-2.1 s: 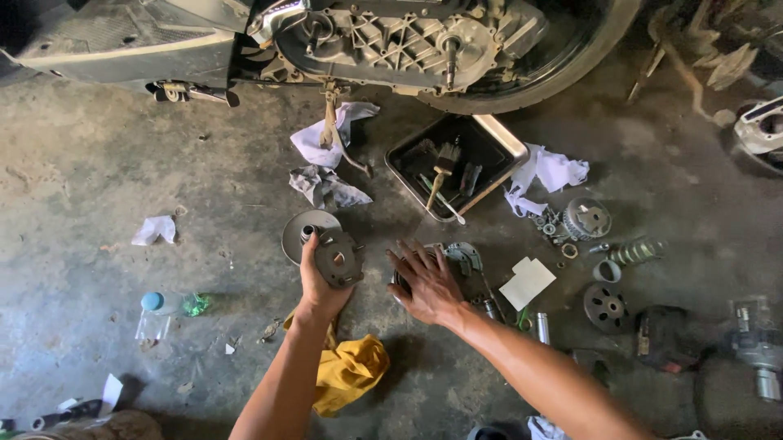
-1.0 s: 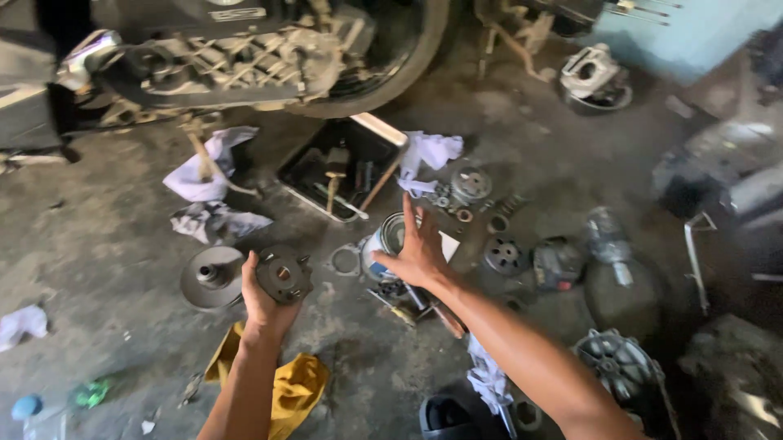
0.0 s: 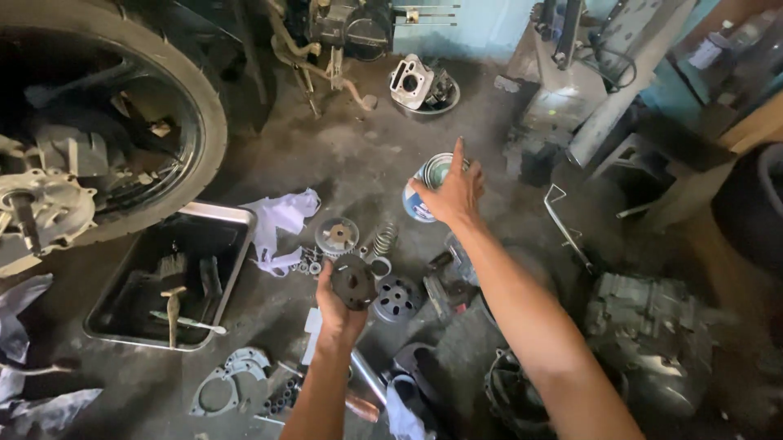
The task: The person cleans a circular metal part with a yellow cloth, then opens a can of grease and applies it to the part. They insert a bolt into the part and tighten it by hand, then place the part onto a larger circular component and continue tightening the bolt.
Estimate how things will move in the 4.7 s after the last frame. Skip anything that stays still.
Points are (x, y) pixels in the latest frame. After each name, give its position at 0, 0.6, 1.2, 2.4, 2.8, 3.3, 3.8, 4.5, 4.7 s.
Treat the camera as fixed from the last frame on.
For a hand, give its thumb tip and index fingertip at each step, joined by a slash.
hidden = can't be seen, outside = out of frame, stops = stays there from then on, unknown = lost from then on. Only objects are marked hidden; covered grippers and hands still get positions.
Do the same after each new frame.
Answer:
round metal clutch plate: (354, 282) (330, 285) (274, 315) outside outside outside outside outside outside
open grease can: (432, 188) (417, 210) stops
left hand: (324, 261)/(348, 260) (296, 268)/(326, 260) (231, 304)/(265, 291) outside outside outside outside outside outside
right hand: (412, 185)/(460, 141) (390, 200)/(428, 172) (353, 182)/(373, 160) outside outside outside outside outside outside

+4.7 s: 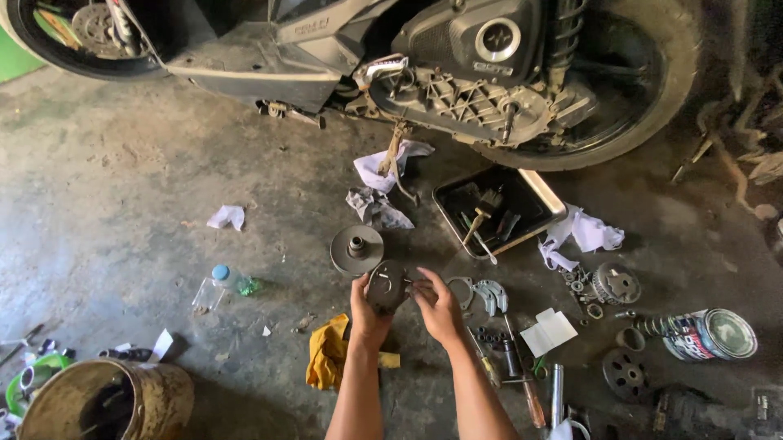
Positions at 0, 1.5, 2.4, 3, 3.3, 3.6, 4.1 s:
round metal clutch plate: (385, 286) (369, 264) (372, 264) (378, 269) (376, 266) stops
left hand: (365, 270)/(386, 269) (363, 246)/(371, 251) (364, 244)/(376, 249) (387, 258)/(390, 253) (385, 253)/(389, 250) (359, 239)/(375, 248) (350, 236)/(375, 248)
right hand: (416, 296)/(418, 270) (399, 284)/(391, 258) (402, 284)/(395, 273) (400, 288)/(396, 275) (406, 295)/(402, 279) (407, 286)/(394, 270) (419, 281)/(397, 262)

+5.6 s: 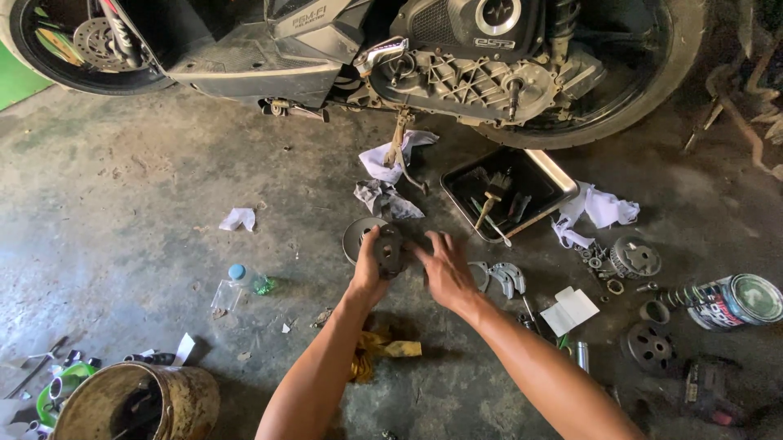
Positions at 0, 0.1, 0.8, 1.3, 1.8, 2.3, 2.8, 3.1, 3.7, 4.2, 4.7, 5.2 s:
left hand: (372, 229)/(392, 236) (380, 231)/(393, 236) (385, 232)/(395, 236) (357, 226)/(383, 234) (381, 231)/(390, 238) (379, 225)/(390, 228) (382, 217)/(384, 222) (396, 231)/(392, 225) (389, 226)/(389, 225) (365, 225)/(377, 242) (385, 223)/(379, 232) (388, 226)/(381, 242)
right hand: (429, 264)/(409, 247) (415, 274)/(413, 258) (424, 280)/(418, 268) (433, 269)/(413, 250) (421, 259)/(414, 248) (420, 279)/(410, 272) (416, 292)/(404, 278) (410, 295)/(407, 280) (419, 294)/(411, 273) (424, 288)/(397, 266) (425, 275)/(409, 262) (428, 288)/(416, 276)

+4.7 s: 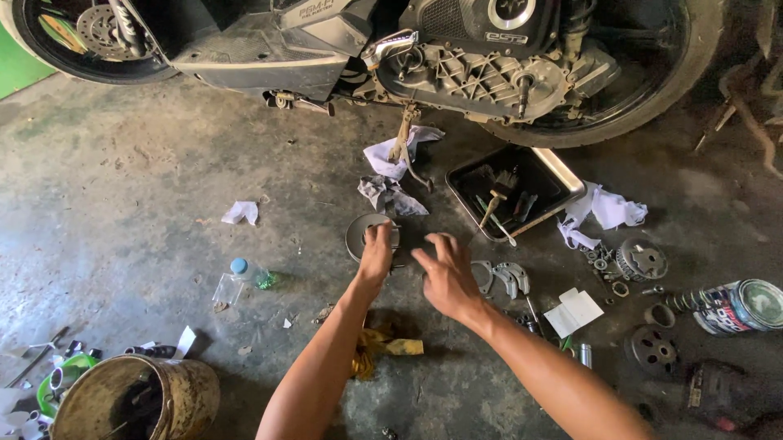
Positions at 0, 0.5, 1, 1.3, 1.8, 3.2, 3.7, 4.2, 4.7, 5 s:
round metal clutch plate: (389, 248) (390, 253) (391, 261) (405, 261) (401, 255) (402, 260) (386, 258) stops
yellow cloth: (372, 348) (372, 348) (372, 348) (372, 348) (372, 348) (372, 348) (372, 348) (367, 337) (368, 331) (392, 325)
left hand: (392, 217)/(385, 226) (394, 220)/(386, 235) (395, 225)/(384, 243) (411, 238)/(404, 236) (406, 227)/(398, 227) (411, 233)/(391, 239) (369, 230)/(393, 245) (366, 228)/(392, 236) (382, 223)/(393, 247) (403, 231)/(389, 232)
right hand: (430, 271)/(414, 257) (433, 284)/(421, 271) (431, 287)/(422, 267) (423, 295)/(416, 277) (428, 291)/(422, 276) (427, 292)/(419, 275) (409, 354)/(404, 327) (404, 321)/(408, 325) (412, 325)/(411, 309) (431, 268)/(423, 250)

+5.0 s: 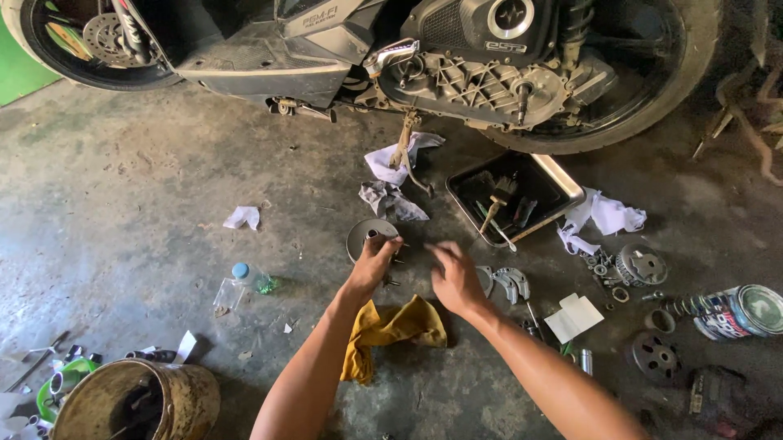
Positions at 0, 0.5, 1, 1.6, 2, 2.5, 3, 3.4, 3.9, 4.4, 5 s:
round metal clutch plate: (387, 263) (404, 265) (414, 267) (409, 272) (410, 270) (419, 277) (397, 276) (395, 281) (392, 281) (415, 272) (421, 264)
yellow cloth: (388, 330) (388, 330) (388, 330) (388, 330) (388, 330) (388, 330) (388, 330) (373, 339) (372, 338) (386, 342) (380, 345)
left hand: (404, 235)/(390, 235) (415, 236)/(396, 239) (432, 271)/(408, 234) (414, 238)/(413, 257) (412, 236)/(419, 268) (426, 246)/(409, 263) (399, 244)/(407, 275) (390, 248)/(395, 281) (393, 248)/(408, 277) (404, 244)/(418, 268) (403, 235)/(424, 246)
right hand: (431, 271)/(424, 253) (435, 272)/(414, 242) (431, 291)/(423, 275) (444, 287)/(427, 261) (452, 285)/(429, 253) (449, 279)/(435, 257) (425, 340)/(413, 298) (403, 346)/(403, 325) (390, 333)/(392, 329) (406, 338)/(401, 335) (412, 343)/(420, 330)

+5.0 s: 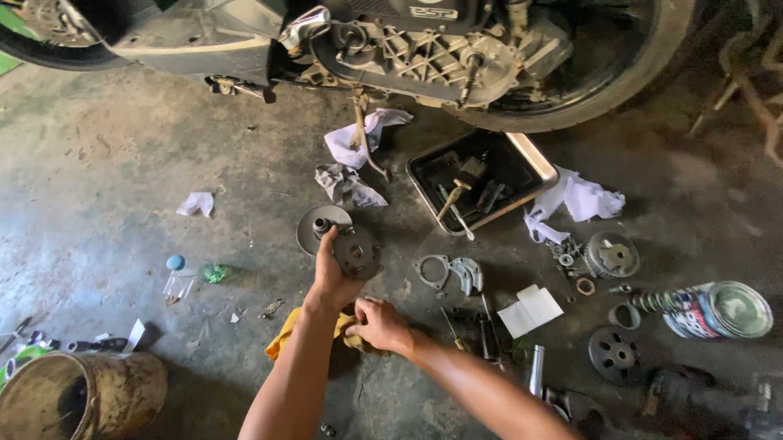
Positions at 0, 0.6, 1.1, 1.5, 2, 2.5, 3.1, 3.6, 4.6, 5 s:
round metal clutch plate: (355, 253) (476, 246) (548, 269) (545, 270) (531, 267) (500, 254) (402, 266) (395, 269) (389, 265) (389, 265)
small dark bolt: hidden hidden hidden hidden hidden (591, 273) (563, 263) (466, 267) (408, 260) (398, 264)
left hand: (333, 223)/(359, 234) (456, 219)/(477, 226) (530, 244)/(548, 253) (524, 247)/(541, 255) (511, 242)/(530, 250) (476, 230)/(495, 235) (382, 252)/(392, 254) (371, 255)/(368, 249) (377, 267)/(381, 279) (377, 261)/(381, 272)
right hand: (352, 333)/(362, 319) (562, 282)/(564, 277) (599, 291)/(597, 280) (589, 287)/(588, 275) (585, 286)/(588, 280) (589, 283)/(591, 278) (572, 258)/(572, 260) (471, 262)/(469, 259) (410, 267)/(411, 256) (403, 265)/(401, 258)

